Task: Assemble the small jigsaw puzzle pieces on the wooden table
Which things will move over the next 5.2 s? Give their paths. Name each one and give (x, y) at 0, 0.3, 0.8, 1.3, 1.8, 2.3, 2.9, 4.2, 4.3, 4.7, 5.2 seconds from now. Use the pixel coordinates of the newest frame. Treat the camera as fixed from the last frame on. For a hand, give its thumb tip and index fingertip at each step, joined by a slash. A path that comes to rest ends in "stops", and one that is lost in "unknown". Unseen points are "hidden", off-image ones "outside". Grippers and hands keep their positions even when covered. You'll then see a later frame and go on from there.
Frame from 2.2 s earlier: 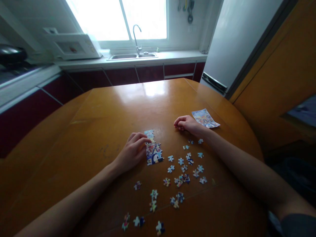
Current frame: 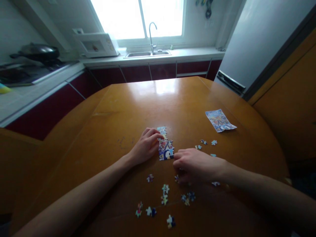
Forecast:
pastel multicolored puzzle piece: (176, 178) (176, 179) (177, 179) (170, 144) (170, 143) (168, 144) (169, 143) stops
left hand: (159, 141)/(165, 141) (158, 141)/(164, 138) (158, 141)/(164, 139) (163, 145)/(166, 144) (165, 148)/(167, 146) (165, 152)/(172, 148) (166, 152)/(169, 146) (164, 143)/(166, 141) (164, 144)/(166, 142) (164, 144)/(166, 142) (164, 145)/(169, 141)
right hand: (181, 182)/(183, 175) (180, 181)/(181, 179) (180, 179)/(178, 181) (175, 147)/(173, 149) (170, 149)/(169, 143) (168, 152)/(167, 145) (169, 150)/(169, 144) (172, 140)/(170, 142) stops

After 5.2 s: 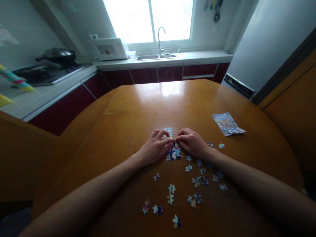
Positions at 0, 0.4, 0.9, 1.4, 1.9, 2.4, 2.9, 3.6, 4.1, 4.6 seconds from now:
reddish puzzle piece: (147, 203) (147, 203) (147, 203) (147, 203) (147, 203) (147, 203) (147, 203) (147, 203) (162, 160) (173, 128)
left hand: (171, 146)/(176, 142) (172, 146)/(176, 141) (171, 146)/(176, 141) (170, 146)/(176, 141) (170, 145)/(175, 140) (169, 145)/(174, 138) (169, 142)/(173, 137) (164, 138)/(169, 134) (164, 139)/(169, 135) (165, 139)/(169, 139)
right hand: (179, 141)/(176, 143) (180, 140)/(175, 143) (182, 139)/(177, 142) (182, 138)/(177, 140) (182, 138)/(177, 141) (184, 135)/(179, 138) (187, 130)/(183, 131) (164, 182)/(156, 187) (151, 205)/(152, 204) (175, 129)/(176, 130)

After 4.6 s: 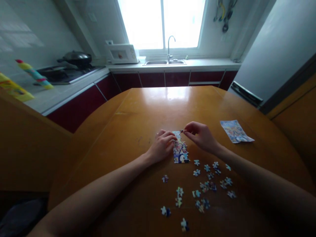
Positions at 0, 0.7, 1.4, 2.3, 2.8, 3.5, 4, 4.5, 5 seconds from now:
reddish puzzle piece: (182, 132) (183, 138) stops
left hand: (174, 142)/(177, 142) (177, 146)/(182, 140) stops
right hand: (184, 133)/(185, 133) (185, 139)/(183, 140) (187, 138)/(183, 139) (188, 139)/(184, 143) (192, 136)/(185, 137) (189, 139)/(184, 142) stops

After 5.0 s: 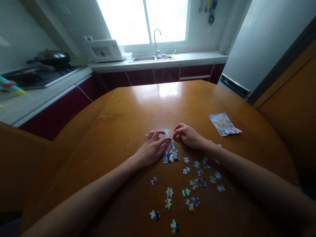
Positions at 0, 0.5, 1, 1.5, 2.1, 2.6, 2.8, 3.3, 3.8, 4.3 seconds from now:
light blue puzzle piece: (197, 165) (197, 165) (197, 165) (196, 163) (194, 157) (178, 130) (173, 131) (171, 134) stops
right hand: (178, 135)/(173, 140) (178, 136)/(173, 140) (187, 137)/(184, 138) (197, 164)/(198, 166) (197, 156)/(196, 158) (178, 129)/(178, 130) (172, 129)/(173, 130) (171, 133)/(170, 135) (172, 134)/(170, 135) (174, 130)/(171, 132)

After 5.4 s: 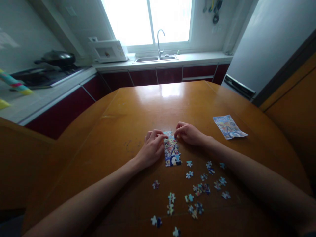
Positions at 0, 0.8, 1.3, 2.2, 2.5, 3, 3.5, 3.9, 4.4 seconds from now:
light blue puzzle piece: (189, 174) (189, 174) (189, 174) (189, 174) (189, 174) (189, 177) (178, 144) (176, 133) (175, 133)
right hand: (180, 135)/(175, 139) (181, 130)/(176, 131) (181, 130)/(176, 131) (193, 155)/(191, 157) (192, 171)/(191, 174) (191, 171)/(190, 174) (180, 146)/(181, 144) (176, 133)/(173, 134) (175, 134)/(174, 134)

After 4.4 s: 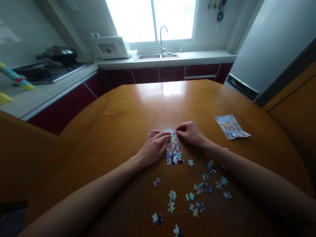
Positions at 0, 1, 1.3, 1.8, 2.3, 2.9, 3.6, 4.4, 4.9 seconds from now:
light blue puzzle piece: (177, 132) (169, 138) (175, 132) stops
right hand: (177, 132)/(175, 133) (170, 141)/(170, 138) (177, 133)/(175, 135) (177, 133)/(176, 137) (177, 133)/(176, 137) (181, 132)/(177, 136) (180, 132)/(175, 136) (180, 132)/(175, 136) (181, 131)/(178, 131)

